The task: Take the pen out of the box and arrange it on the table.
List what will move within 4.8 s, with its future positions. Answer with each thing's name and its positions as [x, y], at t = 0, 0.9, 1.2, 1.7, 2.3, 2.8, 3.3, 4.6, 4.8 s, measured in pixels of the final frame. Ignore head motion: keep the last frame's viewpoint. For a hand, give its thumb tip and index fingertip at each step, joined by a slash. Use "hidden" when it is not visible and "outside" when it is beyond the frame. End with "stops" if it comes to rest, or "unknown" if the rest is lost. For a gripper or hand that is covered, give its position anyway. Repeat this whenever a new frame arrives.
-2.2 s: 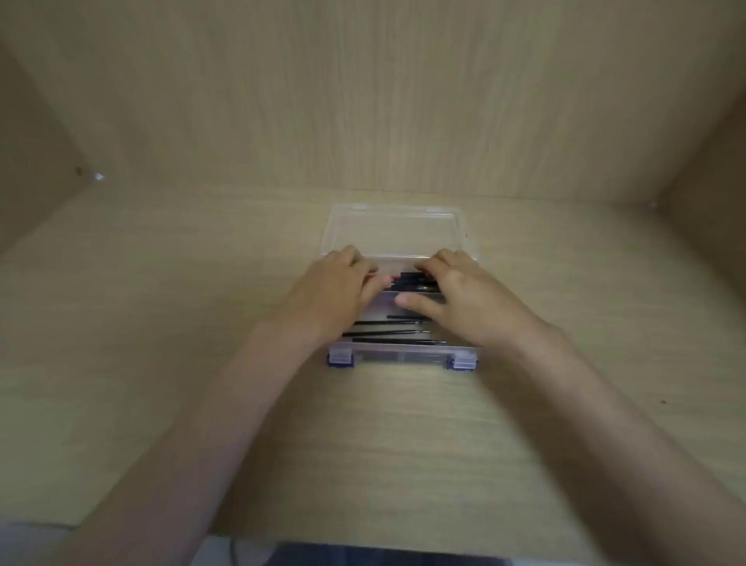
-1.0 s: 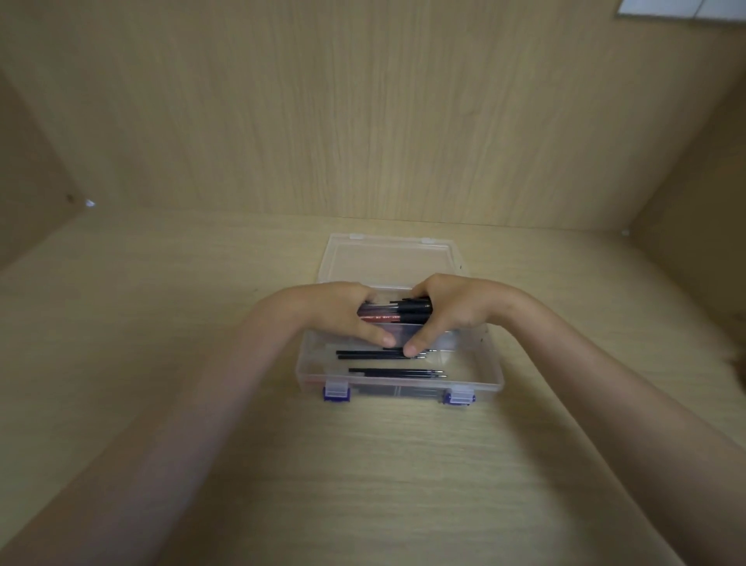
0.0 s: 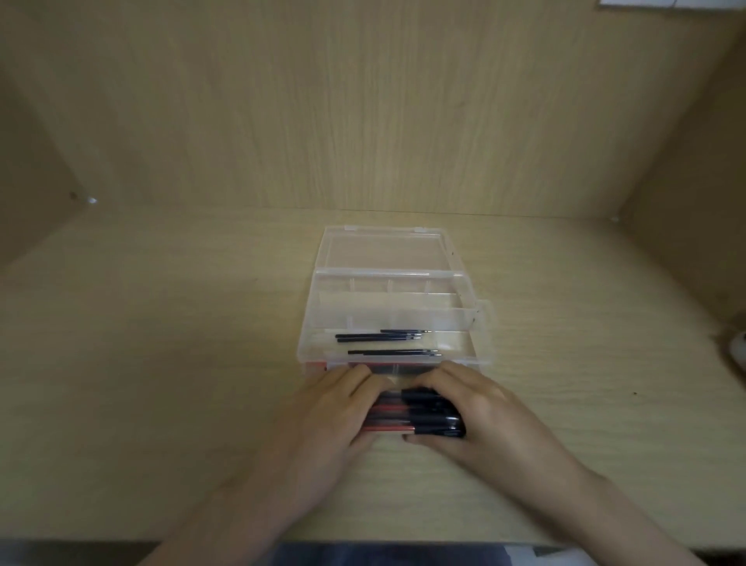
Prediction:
clear plastic box: [393, 303] [388, 288] stops
bunch of pens: [396, 412] [389, 423] [388, 428] [394, 423] [407, 414] stops
gel pen with black grip: hidden hidden hidden [397, 374] [386, 339] [375, 359] stops
clear pen cap with black clip: hidden hidden hidden [455, 372] [454, 327] [439, 345] [440, 347] hidden hidden
left hand: [382, 446]/[392, 404] [389, 435]/[390, 363] [382, 431]/[393, 371] [392, 417]/[405, 390] [451, 342]/[446, 324] [440, 353]/[439, 336] [442, 358]/[430, 344] [430, 374]/[422, 352] [434, 372]/[427, 344]
right hand: [403, 444]/[401, 397] [418, 428]/[412, 357] [421, 435]/[411, 380] [445, 481]/[452, 450] [448, 336]/[447, 328] [436, 351]/[434, 345] [441, 354]/[440, 351] [423, 363]/[422, 357] [426, 363]/[427, 354]

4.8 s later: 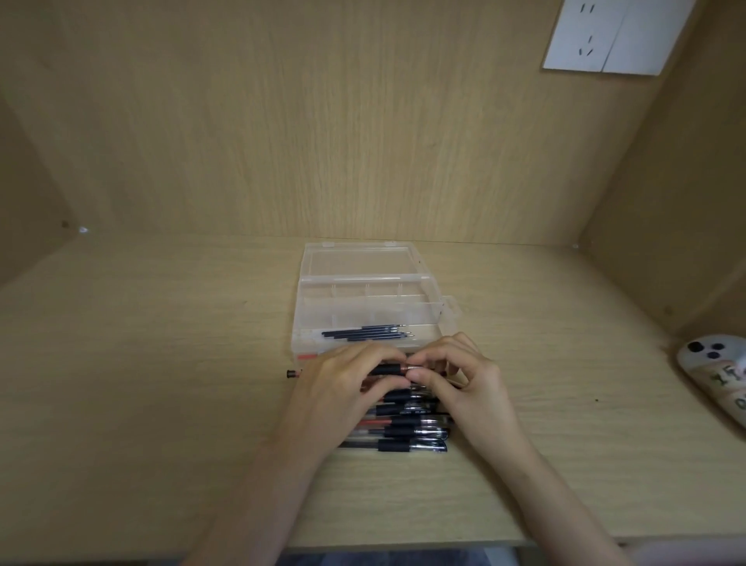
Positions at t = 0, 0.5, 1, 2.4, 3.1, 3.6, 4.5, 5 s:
red ink refill: hidden hidden hidden hidden [450, 345] [513, 387] [498, 376] [482, 383]
small metal pen tip: hidden [422, 363] hidden [427, 359] [494, 329] hidden hidden hidden
left hand: [412, 381]/[406, 356] [406, 376]/[398, 348] [399, 368]/[395, 357] [400, 367]/[396, 357] [395, 358]/[390, 350] stops
right hand: [406, 374]/[406, 366] [410, 372]/[413, 361] [418, 358]/[417, 357] [417, 367]/[416, 346] [497, 325]/[491, 326] [522, 308]/[514, 311] [481, 316]/[477, 325] [457, 377]/[460, 376]

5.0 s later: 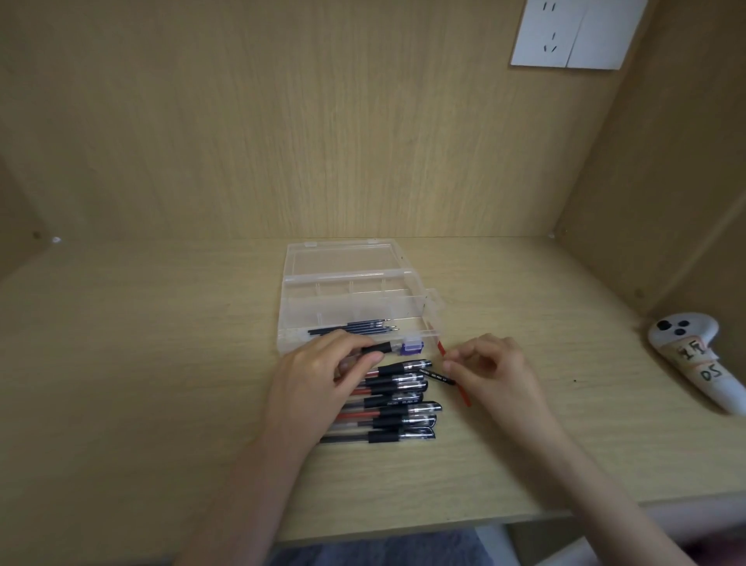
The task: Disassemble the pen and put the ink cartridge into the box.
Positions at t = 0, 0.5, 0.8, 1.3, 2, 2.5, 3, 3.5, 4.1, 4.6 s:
gel pen with black grip: [349, 354] [349, 355] [346, 349] [330, 341] [331, 341] [329, 338] [331, 338] stops
black ink refill: hidden hidden hidden hidden [372, 329] [413, 307] [425, 292] [428, 300] [431, 303] [434, 302]
left hand: [381, 353]/[378, 343] [382, 356]/[379, 346] [374, 346]/[370, 338] [358, 333]/[354, 327] [357, 334]/[353, 326] [358, 335]/[353, 321] [360, 336]/[353, 322] [362, 339]/[356, 325] [364, 336]/[367, 295] [353, 334]/[377, 307]
right hand: [441, 366]/[445, 364] [432, 393]/[427, 379] [413, 317]/[400, 315] [374, 322]/[387, 344] [385, 328]/[380, 325] [451, 285]/[438, 282] [475, 267]/[462, 270] [471, 274]/[463, 279] [479, 283]/[468, 287] [465, 282]/[448, 290]

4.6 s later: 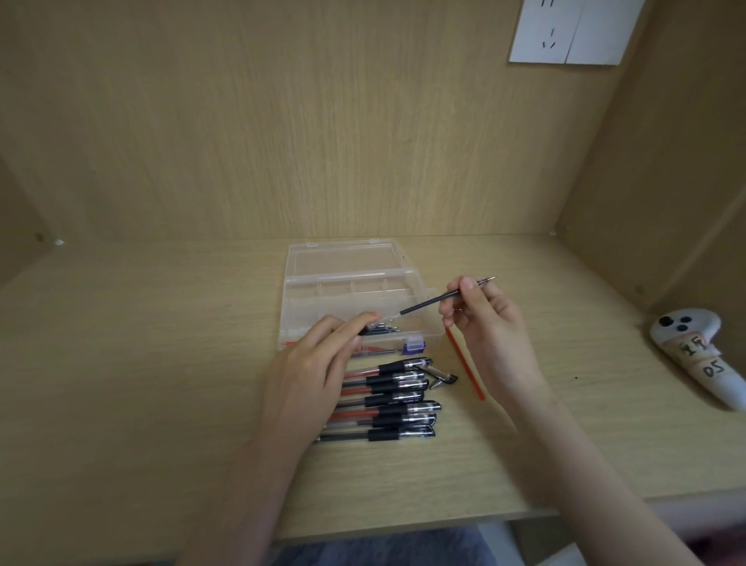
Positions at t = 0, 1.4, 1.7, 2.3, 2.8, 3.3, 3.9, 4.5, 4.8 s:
gel pen with black grip: [335, 342] [346, 346] [347, 347] [346, 348] [346, 349] [348, 357] [349, 357] [352, 358] [348, 353]
small metal pen tip: [436, 384] [436, 384] [432, 385] [417, 319] [412, 333] [398, 345] stops
left hand: [353, 333]/[377, 306] [374, 343]/[378, 328] [374, 346]/[378, 331] [376, 347]/[381, 332] [375, 348]/[379, 334] [380, 356]/[386, 340] [382, 357]/[388, 341] [383, 359]/[390, 342] [379, 354]/[383, 338]
right hand: [464, 280]/[447, 288] [429, 380]/[423, 371] [429, 390]/[426, 380] [421, 326]/[416, 318] [417, 337]/[414, 326] [400, 344]/[399, 349] [399, 349]/[399, 347] [398, 345]/[404, 356] [434, 333]/[428, 341]

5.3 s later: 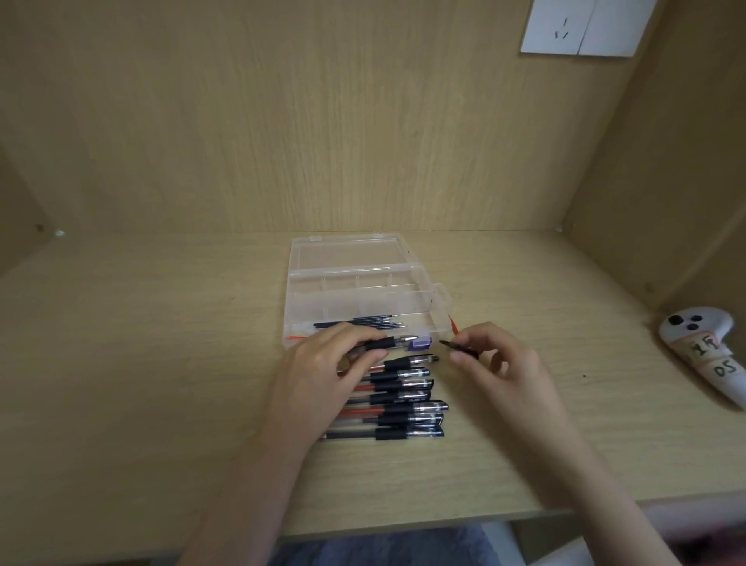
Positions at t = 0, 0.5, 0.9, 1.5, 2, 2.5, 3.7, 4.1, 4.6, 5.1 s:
gel pen with black grip: [354, 348] [362, 350] [364, 354] [369, 262] [347, 300] stops
gel pen with black grip: [375, 368] [375, 368] [375, 368] [375, 368] [374, 367] [368, 369] [329, 358] [339, 355] [353, 364] [360, 366]
clear pen cap with black clip: [460, 348] [431, 341] [416, 347] [415, 252] [385, 305] stops
clear pen cap with black clip: [423, 359] [423, 359] [423, 359] [423, 359] [423, 359] [422, 356] [424, 336] [416, 357] hidden hidden
small metal pen tip: hidden hidden hidden hidden hidden hidden [386, 348] [392, 346] [404, 353] [415, 360]
left hand: [384, 352]/[385, 334] [390, 353]/[393, 337] [388, 354]/[388, 343] [375, 339]/[382, 326] [388, 368]/[390, 365] [386, 374]/[398, 351] [394, 354]/[382, 345] [385, 358]/[378, 341] [397, 372]/[395, 358] [402, 376]/[392, 350]
right hand: [448, 358]/[451, 351] [420, 343]/[416, 332] [405, 351]/[394, 337] [406, 256]/[397, 247] [399, 274]/[387, 265] [436, 373]/[428, 357] [422, 347]/[421, 334] [414, 364]/[410, 342] [399, 367]/[391, 356] [403, 370]/[404, 357]

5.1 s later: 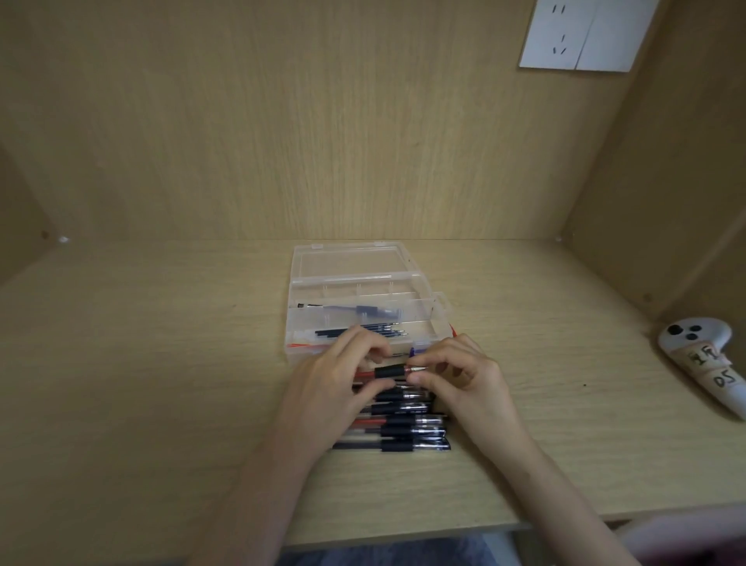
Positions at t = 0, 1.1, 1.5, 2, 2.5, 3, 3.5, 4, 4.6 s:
red ink refill: hidden hidden hidden [445, 350] [507, 361] [486, 350] [484, 373] [459, 338] [459, 338]
small metal pen tip: [416, 369] [422, 364] [426, 363] [488, 341] [517, 285] [469, 289] [459, 323] [430, 376] [431, 379]
left hand: [403, 384]/[393, 358] [401, 386]/[393, 360] [390, 362]/[391, 368] [378, 351]/[381, 363] [378, 352]/[380, 361] [381, 354]/[383, 361] [380, 353]/[384, 361] [391, 365]/[390, 369] [396, 376]/[390, 389]
right hand: [404, 379]/[405, 365] [413, 378]/[412, 362] [417, 376]/[414, 361] [473, 345]/[472, 348] [513, 289]/[504, 291] [468, 288]/[454, 295] [450, 328]/[457, 332] [427, 379]/[424, 362] [382, 325]/[406, 348]

